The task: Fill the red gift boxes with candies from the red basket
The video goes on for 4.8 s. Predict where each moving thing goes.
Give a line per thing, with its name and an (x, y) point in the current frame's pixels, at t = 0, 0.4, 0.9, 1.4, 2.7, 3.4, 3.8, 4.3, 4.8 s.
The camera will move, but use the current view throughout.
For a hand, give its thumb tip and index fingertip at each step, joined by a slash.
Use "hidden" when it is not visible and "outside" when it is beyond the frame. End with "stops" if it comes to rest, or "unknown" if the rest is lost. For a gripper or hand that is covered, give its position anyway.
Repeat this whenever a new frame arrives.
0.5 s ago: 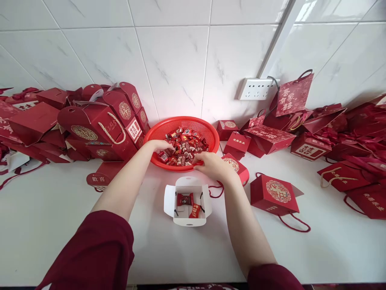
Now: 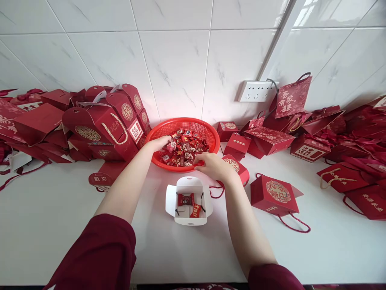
red gift box with white interior: (189, 202) (189, 202) (189, 202) (189, 202) (189, 202) (198, 202) (200, 209) (198, 212) (198, 213)
left hand: (174, 141)/(175, 145) (177, 150)/(177, 151) (176, 158)/(176, 156) (178, 148)/(177, 150) (191, 184)/(198, 180) (179, 199)/(180, 181) (189, 203)/(190, 185) (187, 204)/(193, 194) (186, 203)/(193, 199)
right hand: (199, 166)/(195, 167) (199, 166)/(195, 167) (199, 166)/(195, 168) (199, 166)/(195, 167) (200, 165)/(197, 166) (208, 176)/(204, 174) (208, 197)/(200, 185) (202, 203)/(195, 195) (202, 206)/(196, 201)

